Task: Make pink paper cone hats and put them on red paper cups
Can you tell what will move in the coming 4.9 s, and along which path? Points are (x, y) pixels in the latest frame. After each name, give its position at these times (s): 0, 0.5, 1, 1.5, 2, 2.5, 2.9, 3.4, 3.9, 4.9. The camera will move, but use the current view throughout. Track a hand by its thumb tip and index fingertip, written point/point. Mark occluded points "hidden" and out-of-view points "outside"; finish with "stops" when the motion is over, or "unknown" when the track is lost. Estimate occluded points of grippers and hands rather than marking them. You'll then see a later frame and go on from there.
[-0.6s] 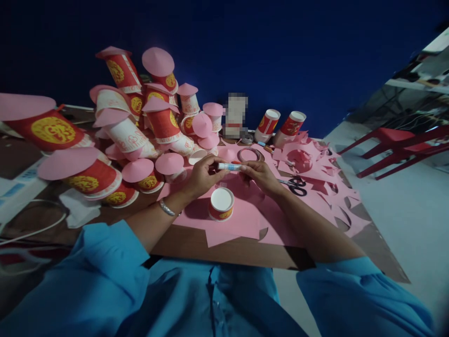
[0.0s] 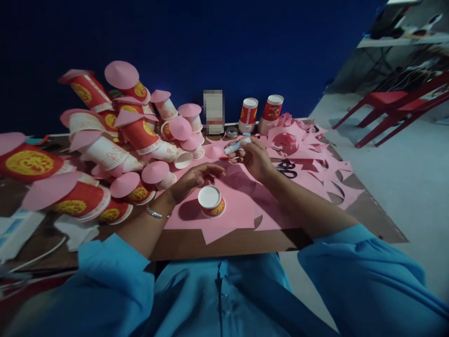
small red paper cup: (212, 201) (212, 201) (212, 196) (212, 176) (214, 178) (217, 179) (217, 179) (214, 178) stops
white and blue glue tube: (237, 146) (238, 147) (239, 145) (239, 146) (229, 154) (229, 157) (230, 157) (231, 158) (231, 159) (237, 150)
left hand: (207, 179)/(222, 171) (209, 219)/(229, 184) (217, 211)/(222, 186) (221, 187)/(216, 168) (222, 192)/(216, 170) (221, 194)/(215, 170) (220, 193)/(214, 171) (221, 192)/(211, 172) (221, 190)/(210, 172) (217, 188)/(211, 163)
right hand: (240, 141)/(239, 143) (237, 144)/(237, 141) (236, 146)/(236, 144) (236, 142)/(238, 145) (220, 154)/(229, 154) (220, 160)/(227, 159) (221, 159)/(228, 158) (221, 160)/(228, 158) (221, 160)/(229, 159) (228, 149)/(236, 150)

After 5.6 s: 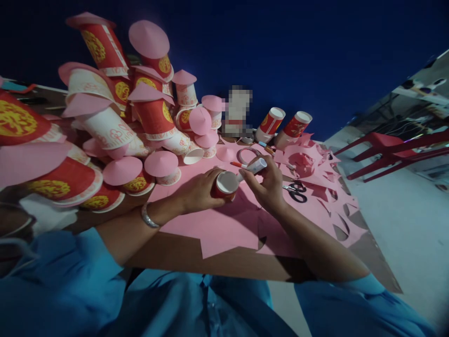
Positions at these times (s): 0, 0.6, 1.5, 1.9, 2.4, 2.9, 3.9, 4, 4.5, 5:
right hand: (240, 168)/(251, 171) (240, 168)/(251, 168) (239, 168)/(249, 170) (239, 166)/(252, 169) (247, 157)/(254, 161) (240, 165)/(253, 167) (238, 168)/(247, 168) (239, 167)/(248, 168) (240, 164)/(250, 165) (237, 169)/(245, 169)

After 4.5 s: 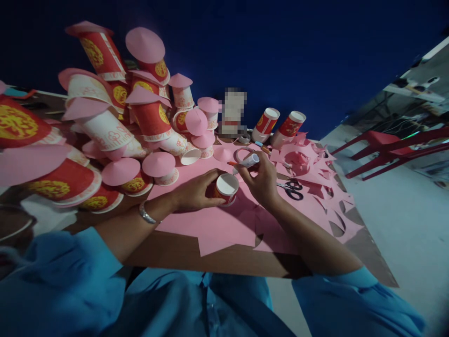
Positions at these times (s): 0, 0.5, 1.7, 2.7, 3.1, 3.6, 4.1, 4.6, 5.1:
white and blue glue tube: (248, 162) (244, 165) (241, 167) (237, 171) (236, 171) (242, 166) (238, 170) (236, 169) (246, 160)
left hand: (226, 202)/(231, 177) (228, 205)/(230, 177) (230, 204)/(236, 183) (224, 204)/(234, 182) (227, 204)/(234, 184) (229, 208)/(234, 183) (228, 182)/(231, 178) (226, 184)/(227, 178) (225, 180)/(230, 174)
right hand: (236, 163)/(245, 164) (232, 168)/(240, 168) (230, 169)/(236, 167) (228, 174)/(229, 172) (227, 173)/(228, 171) (230, 169)/(235, 168) (229, 173)/(231, 171) (227, 172)/(231, 169) (240, 158)/(245, 158)

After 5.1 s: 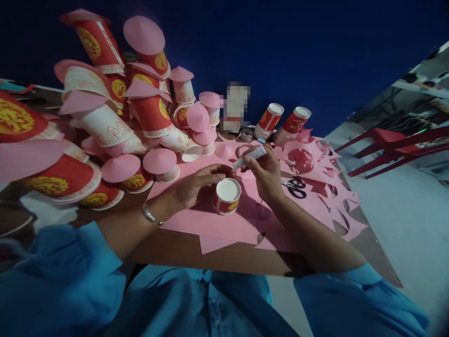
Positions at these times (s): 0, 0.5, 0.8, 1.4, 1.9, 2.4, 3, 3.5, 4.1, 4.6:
small red paper cup: (227, 196) (227, 196) (226, 193) (226, 192) (224, 189) (224, 191) (224, 190) (225, 190) (225, 186) (228, 182)
white and blue glue tube: (249, 157) (251, 165) (249, 169) (249, 167) (250, 167) (251, 166) (252, 164) (251, 165) (255, 161) (257, 159)
left hand: (227, 177)/(232, 171) (223, 206)/(235, 173) (227, 211)/(232, 175) (228, 207)/(225, 175) (227, 203)/(229, 172) (224, 201)/(233, 179) (225, 197)/(237, 174) stops
right hand: (243, 155)/(248, 155) (240, 163)/(247, 165) (235, 168)/(244, 169) (236, 167)/(245, 168) (235, 167)/(245, 167) (237, 164)/(248, 166) (241, 158)/(250, 163) (241, 159)/(249, 164) (247, 154)/(253, 159) (249, 152)/(253, 158)

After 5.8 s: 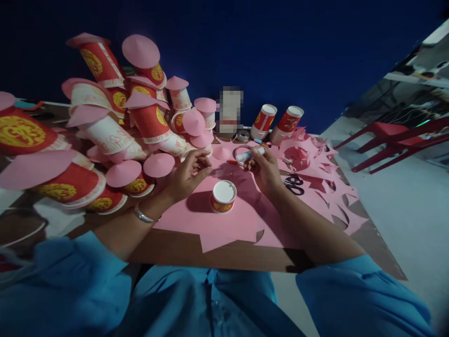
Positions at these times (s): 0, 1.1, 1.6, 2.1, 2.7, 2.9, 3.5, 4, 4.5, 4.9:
white and blue glue tube: (250, 154) (218, 163) (221, 164) (219, 165) (220, 168) (220, 166) (237, 156) (230, 162) (221, 169) (223, 167)
left hand: (211, 171)/(211, 156) (218, 166)/(216, 162) (216, 169)/(217, 165) (215, 169)/(216, 165) (216, 171)/(218, 167) (216, 170)/(217, 165) (217, 187)/(227, 186) (218, 171)/(214, 166) (217, 174)/(212, 159) (218, 175)/(214, 151)
right hand: (252, 149)/(254, 153) (232, 163)/(228, 157) (232, 164)/(235, 159) (233, 166)/(235, 159) (233, 161)/(231, 163) (232, 166)/(234, 161) (246, 152)/(243, 151) (236, 161)/(236, 158) (229, 169)/(229, 168) (232, 165)/(231, 162)

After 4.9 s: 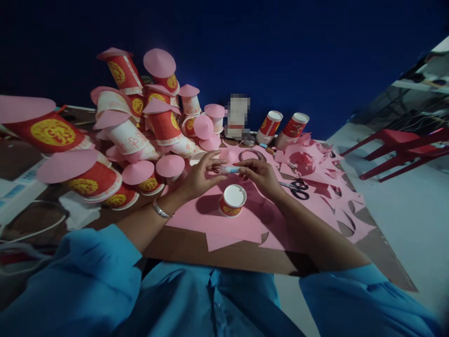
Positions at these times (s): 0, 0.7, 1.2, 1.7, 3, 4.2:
small red paper cup: (233, 200) (232, 201) (226, 183) stops
white and blue glue tube: (232, 169) (260, 173) (256, 167) stops
left hand: (225, 177)/(222, 154) (227, 220)/(240, 179) (231, 198)/(228, 172) (230, 201)/(235, 178) (225, 200)/(234, 176) (227, 199)/(232, 175)
right hand: (238, 168)/(238, 166) (263, 171)/(263, 169) (247, 173)/(243, 169) (250, 183)/(249, 177) (247, 190)/(238, 184) (251, 188)/(245, 185)

